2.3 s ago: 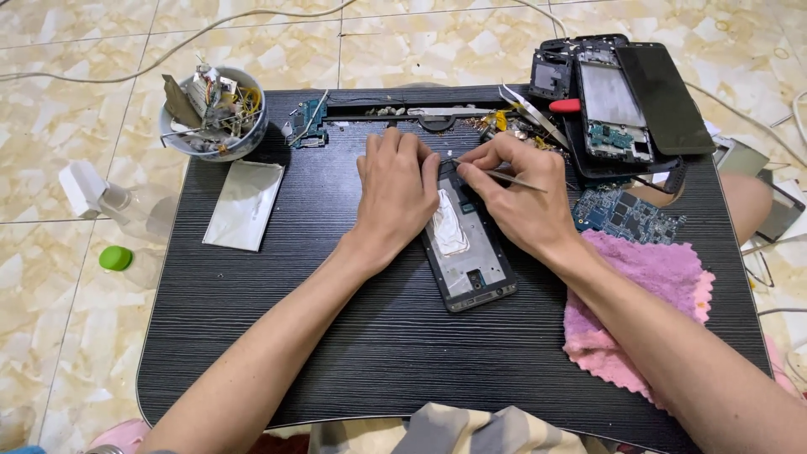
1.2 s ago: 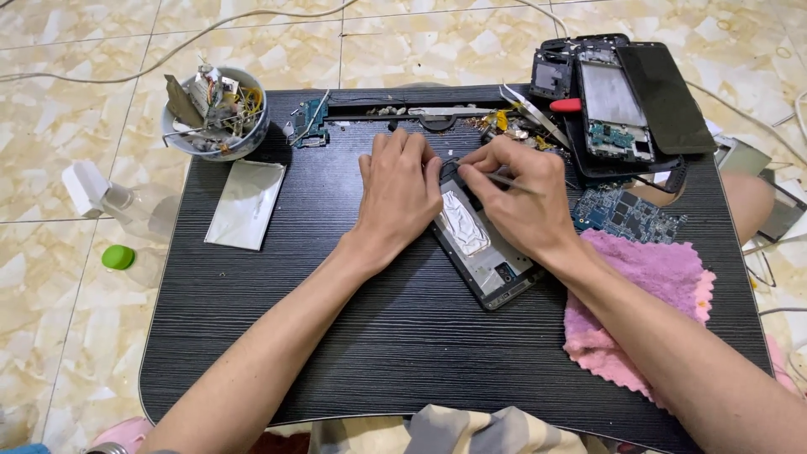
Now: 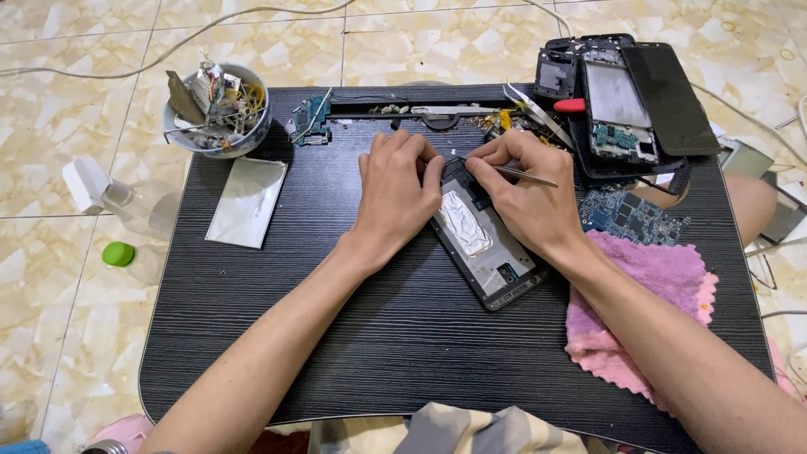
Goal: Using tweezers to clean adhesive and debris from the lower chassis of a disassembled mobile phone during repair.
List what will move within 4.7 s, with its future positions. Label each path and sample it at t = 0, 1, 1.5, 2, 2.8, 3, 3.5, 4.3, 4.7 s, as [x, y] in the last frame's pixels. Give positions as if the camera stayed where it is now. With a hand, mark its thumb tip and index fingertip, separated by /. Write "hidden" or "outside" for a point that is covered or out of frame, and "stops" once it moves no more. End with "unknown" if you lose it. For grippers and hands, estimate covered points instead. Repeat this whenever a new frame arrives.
metal tweezers: [513, 173] [510, 172] [503, 179] [492, 184] [504, 179] [505, 175] [511, 176] [519, 175] [518, 178]
left hand: [438, 161]/[434, 168] [438, 159]/[437, 165] [433, 169]/[436, 170] [433, 170]/[437, 169] [432, 181]/[437, 171] [431, 181]/[434, 169] [434, 182]/[433, 171] [463, 189]/[446, 170] [466, 188]/[444, 171]
right hand: [474, 161]/[483, 171] [473, 158]/[482, 169] [468, 161]/[479, 177] [459, 169]/[466, 182] [466, 165]/[475, 177] [470, 162]/[477, 175] [475, 162]/[482, 176] [481, 159]/[492, 172] [481, 158]/[490, 174]

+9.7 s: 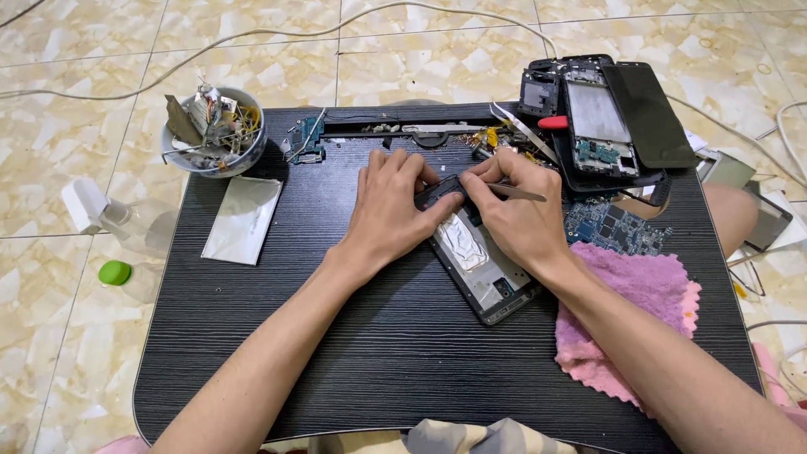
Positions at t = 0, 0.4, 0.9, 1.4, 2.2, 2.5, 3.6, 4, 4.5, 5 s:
metal tweezers: [503, 189] [501, 189] [506, 188] [505, 188] [511, 184] [513, 181] [509, 186] [511, 185] [509, 184] [533, 179]
left hand: [455, 200]/[433, 187] [455, 200]/[434, 188] [454, 200]/[433, 187] [454, 200]/[433, 187] [455, 200]/[433, 189] [455, 200]/[433, 189] [456, 199]/[434, 187] [454, 199]/[433, 187] [453, 197]/[432, 187] [457, 175]/[444, 179]
right hand: [468, 174]/[474, 190] [466, 174]/[472, 189] [470, 171]/[478, 187] [466, 176]/[474, 186] [465, 173]/[476, 182] [470, 170]/[479, 180] [467, 173]/[472, 184] [465, 172]/[472, 183] [467, 173]/[475, 183] [489, 154]/[494, 171]

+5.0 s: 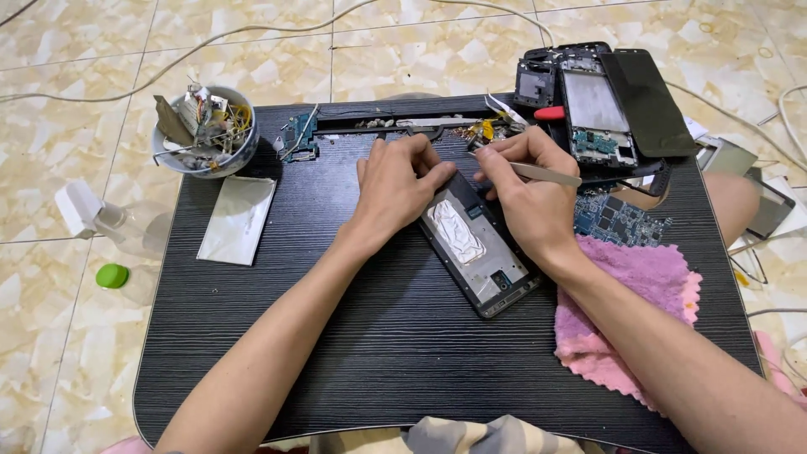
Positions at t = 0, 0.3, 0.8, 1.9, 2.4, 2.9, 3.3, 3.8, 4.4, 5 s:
black phone chassis with silver foil patch: [473, 242] [471, 242] [473, 243] [473, 241] [476, 242] [477, 231] [387, 217] [353, 219] [351, 218] [357, 223]
metal tweezers: [527, 170] [533, 166] [523, 169] [522, 171] [517, 174] [527, 173] [548, 149] [473, 160] [455, 203] [456, 182]
left hand: [451, 168]/[438, 173] [439, 169]/[438, 171] [442, 173]/[429, 172] [425, 175]/[422, 177] [454, 195]/[423, 180] [481, 184]/[448, 141] [379, 177]/[362, 134] [328, 180]/[315, 139] stops
right hand: [482, 147]/[488, 163] [487, 144]/[495, 161] [477, 160]/[487, 170] [477, 163]/[487, 171] [477, 159]/[488, 169] [489, 152]/[498, 160] [536, 114]/[508, 129] [433, 142]/[431, 142] [410, 186]/[402, 195] [416, 170]/[409, 162]

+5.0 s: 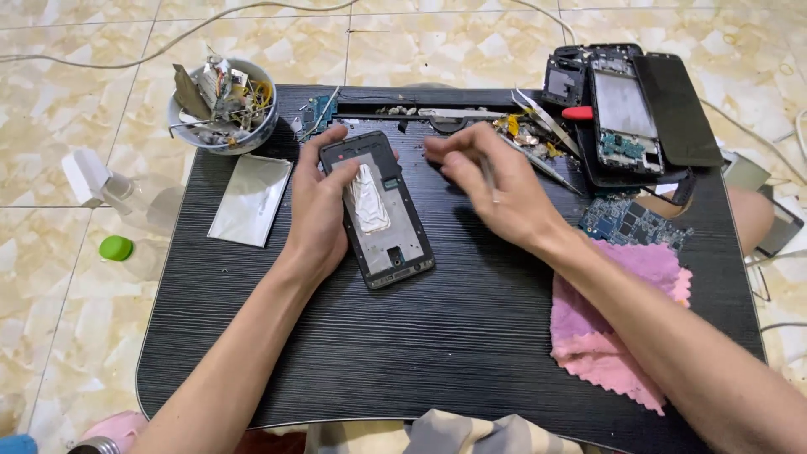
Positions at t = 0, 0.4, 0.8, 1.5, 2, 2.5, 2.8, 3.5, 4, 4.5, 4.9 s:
black phone chassis with silver foil patch: [377, 209] [376, 210] [376, 209] [405, 228] [423, 200] [437, 216] stops
metal tweezers: [487, 174] [481, 226] [475, 245] [533, 202] [559, 167] [557, 171] [555, 169] [544, 159] [545, 170] [543, 166] [546, 172]
left hand: [352, 163]/[340, 126] [358, 165]/[345, 121] [361, 167]/[350, 122] [402, 190]/[393, 135] [428, 165]/[422, 112] [442, 176]/[448, 131] [457, 174]/[452, 135] [455, 179]/[448, 145] stops
right hand: [447, 159]/[438, 149] [431, 195]/[421, 192] [434, 242]/[427, 225] [491, 168]/[467, 146] [532, 133]/[499, 115] [506, 150]/[509, 141] [498, 158]/[512, 140] [493, 163]/[499, 156] [490, 173]/[495, 167] [489, 171]/[494, 164] [484, 179]/[492, 174]

